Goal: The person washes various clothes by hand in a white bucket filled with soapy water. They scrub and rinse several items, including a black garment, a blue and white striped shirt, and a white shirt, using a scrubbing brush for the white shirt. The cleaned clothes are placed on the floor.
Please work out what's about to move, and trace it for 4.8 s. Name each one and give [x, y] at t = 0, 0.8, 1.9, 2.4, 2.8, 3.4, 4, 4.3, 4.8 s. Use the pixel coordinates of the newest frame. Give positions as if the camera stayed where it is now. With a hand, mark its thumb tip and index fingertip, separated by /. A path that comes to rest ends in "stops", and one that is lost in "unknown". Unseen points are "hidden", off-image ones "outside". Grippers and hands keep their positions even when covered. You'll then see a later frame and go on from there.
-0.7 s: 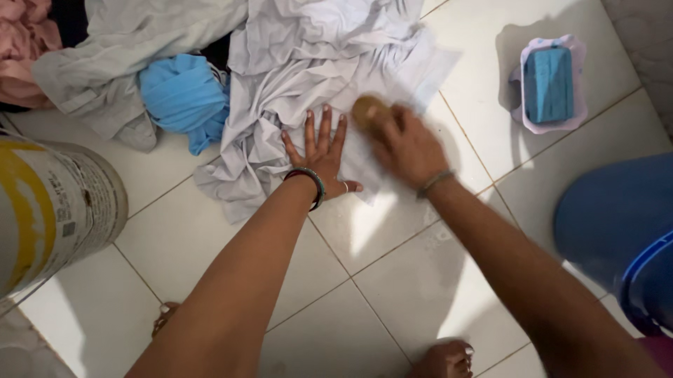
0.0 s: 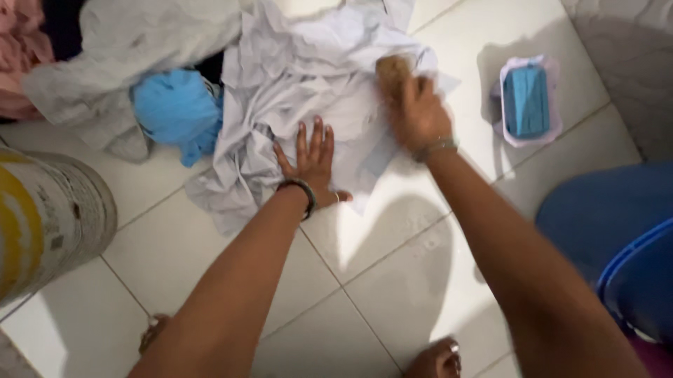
brown scrubbing brush: [396, 80] [448, 50] [363, 121] [354, 133] [408, 74] [358, 136] [399, 87] [396, 96] [384, 110]
left hand: [352, 201]/[327, 126] [357, 203]/[334, 126] [353, 199]/[331, 123] [351, 199]/[333, 129] [355, 203]/[333, 129] [354, 202]/[335, 135] [364, 190]/[331, 121] [346, 185]/[339, 123] [359, 190]/[321, 128]
right hand: [392, 106]/[409, 70] [428, 96]/[445, 65] [360, 161]/[368, 128] [358, 157]/[376, 121] [385, 113]/[416, 80] [370, 177]/[371, 133] [393, 121]/[411, 78] [390, 134]/[407, 91] [382, 144]/[382, 103]

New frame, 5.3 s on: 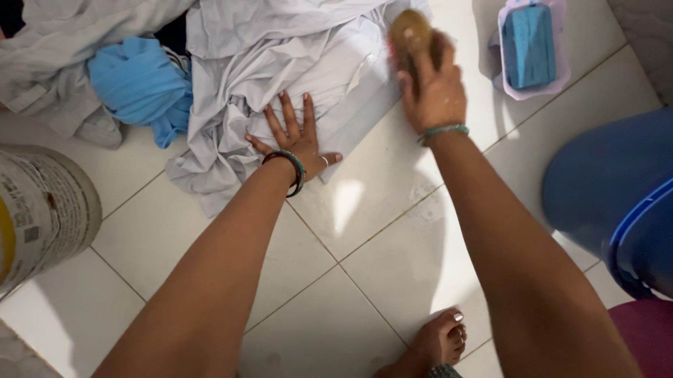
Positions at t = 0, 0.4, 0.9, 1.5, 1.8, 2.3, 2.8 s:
brown scrubbing brush: [413, 42] [407, 58] [416, 71] [441, 66] [371, 131] [405, 83] [434, 40]
left hand: [341, 159]/[306, 93] [342, 163]/[307, 95] [343, 169]/[309, 98] [344, 174]/[310, 99] [347, 179]/[304, 97] [342, 184]/[309, 99] [340, 181]/[308, 95]
right hand: [405, 74]/[410, 30] [403, 92]/[399, 53] [413, 105]/[414, 62] [429, 102]/[435, 57] [382, 157]/[364, 133] [397, 125]/[395, 87] [401, 71]/[444, 32]

